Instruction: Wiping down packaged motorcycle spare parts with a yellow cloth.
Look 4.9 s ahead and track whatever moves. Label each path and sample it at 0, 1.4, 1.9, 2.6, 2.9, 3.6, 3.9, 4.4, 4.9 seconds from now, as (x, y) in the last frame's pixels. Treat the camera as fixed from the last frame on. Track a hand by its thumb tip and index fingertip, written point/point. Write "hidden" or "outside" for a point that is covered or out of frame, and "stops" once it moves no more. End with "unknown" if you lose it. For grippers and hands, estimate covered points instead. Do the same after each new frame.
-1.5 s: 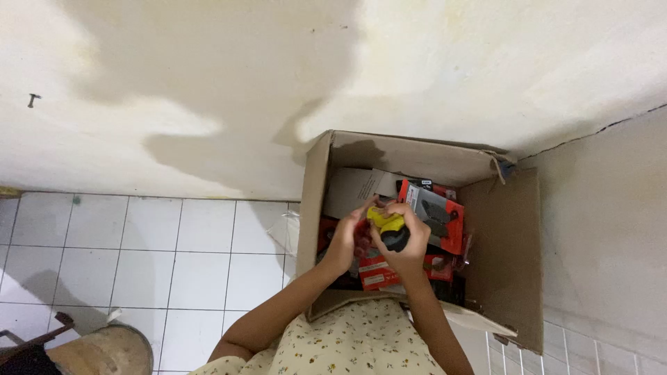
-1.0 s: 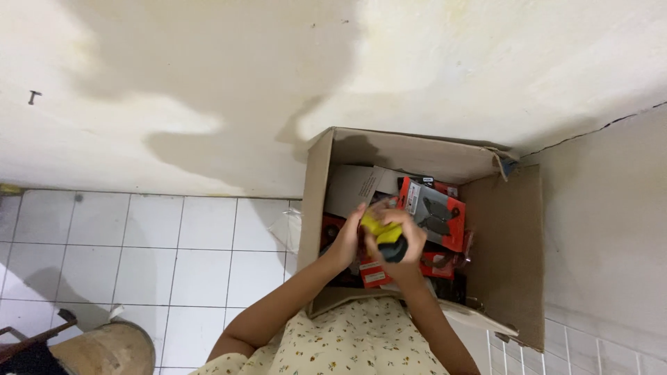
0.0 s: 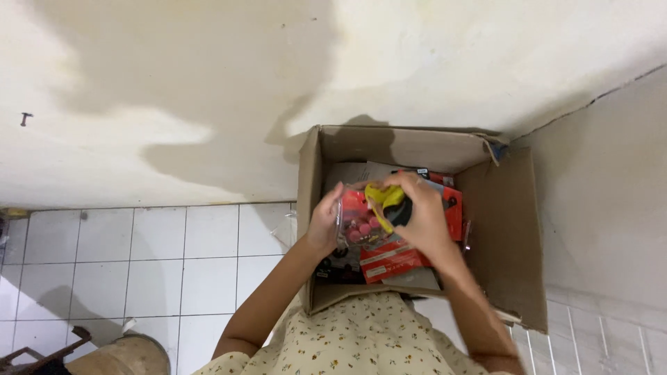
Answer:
yellow and black cloth: (389, 205) (387, 194) (398, 186) (377, 241) (381, 196) (357, 246) (388, 214) (367, 191) (371, 215)
left hand: (337, 177)/(365, 191) (381, 214)/(367, 190) (368, 207)/(363, 198) (335, 190)/(359, 192) (336, 186)/(353, 185) (340, 185)/(367, 206) (334, 186)/(367, 193) (350, 189)/(342, 184) (362, 202)/(357, 185)
right hand: (380, 209)/(384, 183) (390, 190)/(394, 168) (400, 197)/(401, 172) (397, 251)/(377, 247) (387, 218)/(381, 190) (379, 265)/(355, 256) (395, 223)/(385, 204) (407, 204)/(384, 180) (379, 226)/(379, 205)

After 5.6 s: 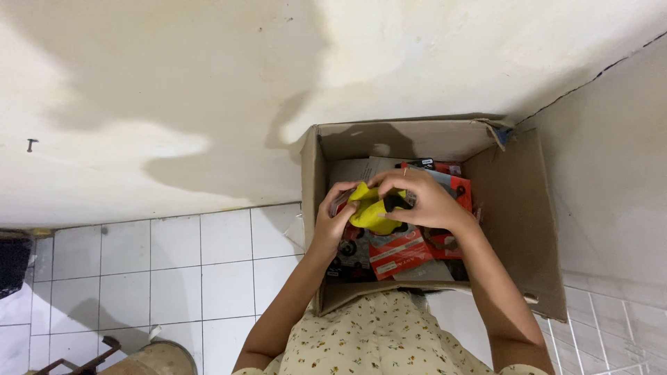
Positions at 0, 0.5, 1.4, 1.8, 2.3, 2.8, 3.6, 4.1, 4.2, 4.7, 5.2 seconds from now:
yellow and black cloth: (375, 209) (376, 210) (382, 201) (377, 201) (372, 210) (374, 203) (361, 228) (367, 219) (371, 208) (362, 232) (369, 212)
clear parts packet with red header and red caps: (347, 213) (346, 211) (339, 208) (340, 206) (335, 200) (334, 197) stops
left hand: (360, 200)/(359, 187) (363, 202)/(369, 187) (304, 184)/(335, 174) (309, 196)/(332, 166) (295, 179)/(333, 166) (296, 192)/(332, 171) (290, 188)/(329, 168) (289, 182)/(333, 163) (289, 184)/(331, 164) (292, 187)/(334, 166) (287, 181)/(337, 163)
right hand: (387, 213)/(382, 200) (381, 207)/(378, 187) (381, 204)/(374, 180) (370, 203)/(362, 187) (374, 218)/(367, 202) (374, 206)/(371, 198) (352, 230)/(364, 227) (365, 228)/(373, 215) (370, 215)/(373, 205) (355, 238)/(368, 227) (369, 223)/(368, 205)

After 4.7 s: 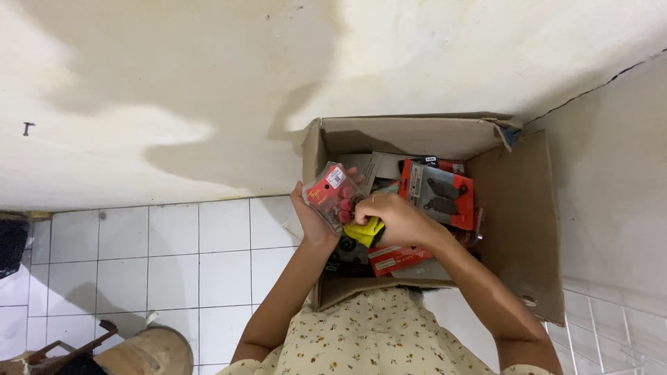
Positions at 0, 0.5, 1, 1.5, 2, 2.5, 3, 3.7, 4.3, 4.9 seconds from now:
yellow and black cloth: (365, 229) (373, 210) (357, 229) (366, 221) (361, 210) (367, 191) (381, 198) (379, 199) (369, 207) (369, 203)
clear parts packet with red header and red caps: (336, 195) (333, 194) (331, 194) (338, 195) (339, 202) (344, 206) (347, 206) (354, 215) (354, 218) (358, 225)
left hand: (296, 182)/(338, 162) (291, 176)/(341, 159) (296, 182)/(339, 170) (307, 180)/(351, 169) (319, 179)/(329, 174) (315, 179)/(325, 176) (315, 180)/(342, 177) (342, 185)/(354, 183) (338, 183)/(340, 183) (341, 192)/(341, 190)
right hand: (357, 235)/(372, 224) (372, 220)/(371, 202) (346, 231)/(361, 225) (357, 217)/(365, 205) (361, 219)/(360, 219) (373, 202)/(369, 181) (375, 195)/(382, 180) (371, 198)/(378, 186) (363, 216)/(371, 202) (361, 211)/(371, 197)

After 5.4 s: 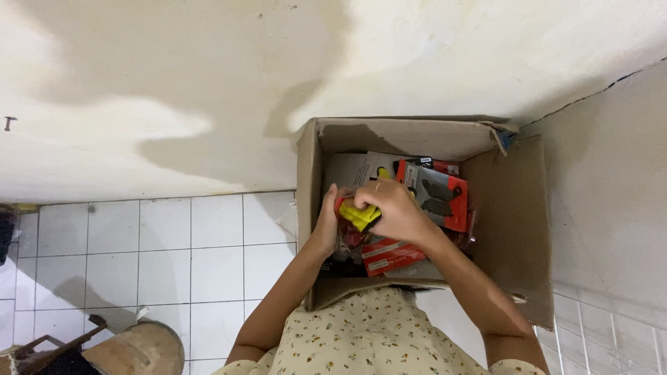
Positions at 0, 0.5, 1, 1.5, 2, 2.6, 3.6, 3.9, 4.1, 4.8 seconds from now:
yellow and black cloth: (361, 215) (353, 219) (355, 232) (365, 221) (373, 207) (359, 230) (373, 220) (376, 213) (387, 198) (384, 221)
clear parts packet with red header and red caps: (349, 222) (339, 211) (325, 195) (328, 197) (328, 199) (323, 193) (327, 192) (328, 193) (341, 176) (330, 180)
left hand: (333, 184)/(346, 183) (321, 175)/(322, 170) (282, 187)/(319, 169) (284, 179)/(334, 163) (282, 179)/(329, 167) (285, 186)/(312, 167) (287, 181)/(324, 157) (286, 181)/(325, 160) (308, 173)/(317, 153) (301, 188)/(320, 159)
right hand: (357, 217)/(362, 209) (352, 226)/(347, 208) (351, 237)/(356, 226) (360, 223)/(366, 215) (376, 213)/(374, 203) (368, 230)/(363, 224) (357, 224)/(363, 210) (357, 206)/(369, 195) (369, 190)/(385, 178) (367, 224)/(379, 202)

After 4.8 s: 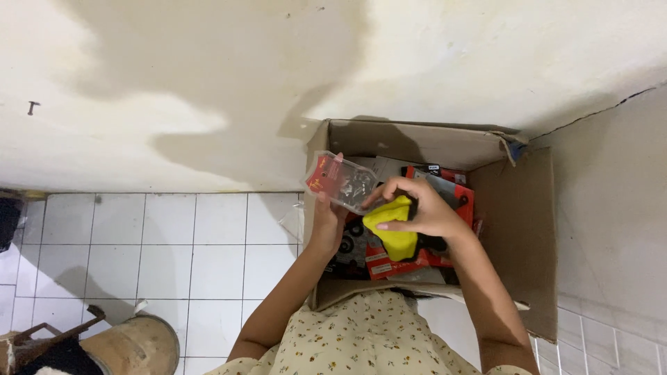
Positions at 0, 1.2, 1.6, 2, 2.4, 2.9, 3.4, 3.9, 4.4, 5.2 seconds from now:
yellow and black cloth: (394, 226) (388, 211) (388, 212) (389, 211) (389, 210) (381, 228) (377, 227) (376, 227) (368, 231) (374, 232)
clear parts packet with red header and red caps: (343, 182) (346, 209) (355, 223) (357, 226) (358, 228) (348, 213) (353, 230) (355, 234) (357, 233) (345, 212)
left hand: (315, 188)/(334, 161) (351, 191)/(359, 183) (359, 193)/(360, 210) (370, 218)/(371, 214) (371, 208)/(370, 214) (369, 204)/(368, 223) (376, 221)/(378, 200) (363, 209)/(373, 203) (369, 219)/(368, 217) (350, 205)/(352, 208)
right hand: (377, 228)/(391, 207) (378, 204)/(376, 187) (376, 204)/(376, 188) (377, 203)/(377, 189) (377, 209)/(377, 195) (374, 238)/(372, 228) (368, 233)/(364, 220) (363, 224)/(364, 211) (357, 234)/(357, 219) (373, 240)/(359, 219)

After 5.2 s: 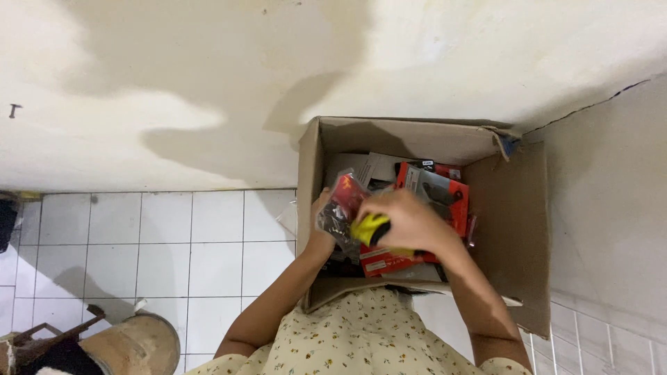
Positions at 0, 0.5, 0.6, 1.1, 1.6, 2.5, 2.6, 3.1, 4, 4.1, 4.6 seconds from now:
yellow and black cloth: (372, 229) (362, 241) (373, 231) (381, 203) (359, 235) (376, 203) (358, 224) (356, 233) (374, 205) (377, 201) (379, 227)
clear parts packet with red header and red caps: (343, 209) (340, 197) (336, 202) (351, 213) (357, 205) (354, 213) (354, 197) (354, 204) (339, 206) stops
left hand: (349, 202)/(350, 206) (349, 199)/(347, 190) (351, 198)/(350, 188) (354, 202)/(355, 190) (364, 208)/(361, 204) (352, 196)/(357, 210) (356, 206)/(347, 187) (350, 186)/(356, 209) (342, 199)/(348, 203) (343, 201)/(350, 203) (350, 204)/(355, 195)
right hand: (372, 237)/(357, 217) (358, 244)/(348, 229) (360, 233)/(353, 213) (369, 187)/(370, 170) (345, 227)/(346, 213) (373, 199)/(371, 178) (348, 227)/(349, 204) (342, 221)/(349, 212) (361, 206)/(369, 194) (362, 192)/(371, 185) (366, 232)/(363, 219)

